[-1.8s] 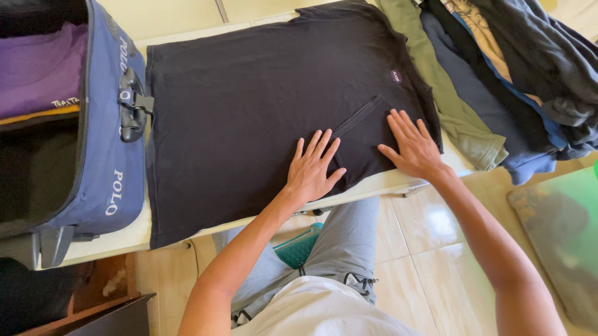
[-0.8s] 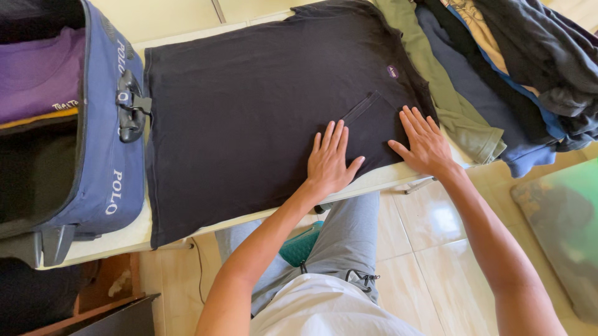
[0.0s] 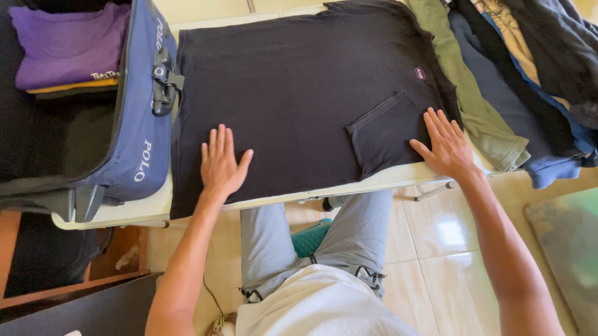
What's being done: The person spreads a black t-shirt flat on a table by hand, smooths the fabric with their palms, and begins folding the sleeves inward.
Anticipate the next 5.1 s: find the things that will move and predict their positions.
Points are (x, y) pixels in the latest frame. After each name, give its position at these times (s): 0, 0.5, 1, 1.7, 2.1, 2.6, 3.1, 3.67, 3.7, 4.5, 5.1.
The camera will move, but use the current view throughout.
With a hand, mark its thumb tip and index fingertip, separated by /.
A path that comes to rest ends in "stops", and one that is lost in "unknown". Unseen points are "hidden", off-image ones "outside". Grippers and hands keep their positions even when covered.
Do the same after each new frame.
left hand: (251, 150)/(227, 128) (226, 160)/(198, 138) (307, 140)/(287, 114) (344, 114)/(329, 88) (266, 104)/(249, 81) (247, 102)/(227, 78) (246, 103)/(226, 80) (243, 105)/(223, 81) (243, 106)/(223, 82) (329, 57)/(308, 32) (285, 50)/(270, 31)
right hand: (412, 142)/(428, 112) (414, 141)/(430, 111) (371, 118)/(383, 90) (361, 113)/(372, 87) (361, 112)/(372, 87) (360, 110)/(370, 84) (335, 87)/(352, 74) (289, 72)/(293, 46) (294, 69)/(298, 43) (368, 41)/(385, 18) (369, 41)/(385, 19)

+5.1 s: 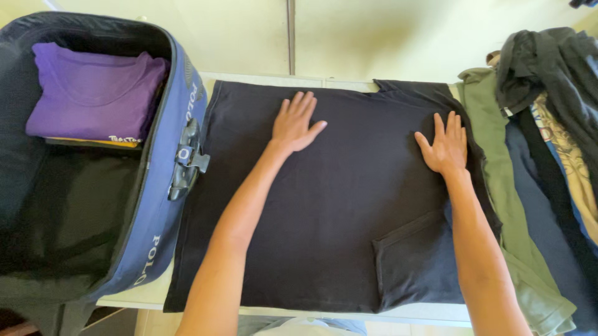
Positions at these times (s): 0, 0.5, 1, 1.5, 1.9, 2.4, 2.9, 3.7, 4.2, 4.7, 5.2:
left hand: (325, 125)/(313, 98) (258, 115)/(242, 92) (261, 112)/(244, 91) (356, 101)/(342, 90) (389, 91)/(375, 82) (386, 74)/(377, 84) (400, 81)/(403, 73) (389, 134)/(386, 124) (388, 139)/(389, 133) (387, 138)/(387, 133) (381, 135)/(383, 133)
right hand: (417, 135)/(440, 113) (417, 136)/(440, 115) (421, 138)/(427, 122) (422, 142)/(424, 125) (422, 142)/(425, 121) (423, 143)/(429, 120) (422, 143)/(431, 123) (423, 142)/(424, 129) (409, 120)/(402, 106) (428, 112)/(430, 114) (436, 151)/(436, 145)

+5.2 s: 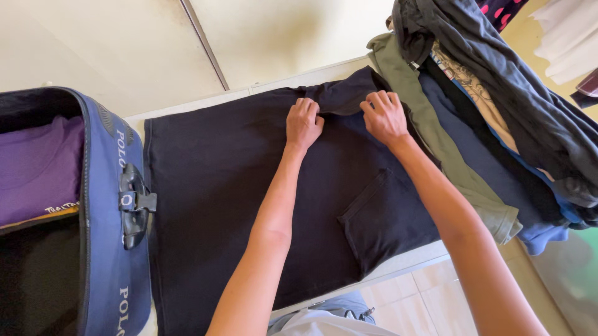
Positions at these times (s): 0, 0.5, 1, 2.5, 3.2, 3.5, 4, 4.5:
left hand: (317, 116)/(316, 113) (306, 123)/(308, 121) (292, 95)/(295, 85) (311, 118)/(307, 110) (310, 105)/(291, 86) (312, 107)/(305, 85) stops
right hand: (367, 112)/(364, 107) (359, 129)/(360, 125) (388, 80)/(382, 75) (370, 123)/(372, 118) (344, 108)/(354, 86) (344, 108)/(354, 86) (324, 111)/(329, 84) (343, 93)/(362, 67)

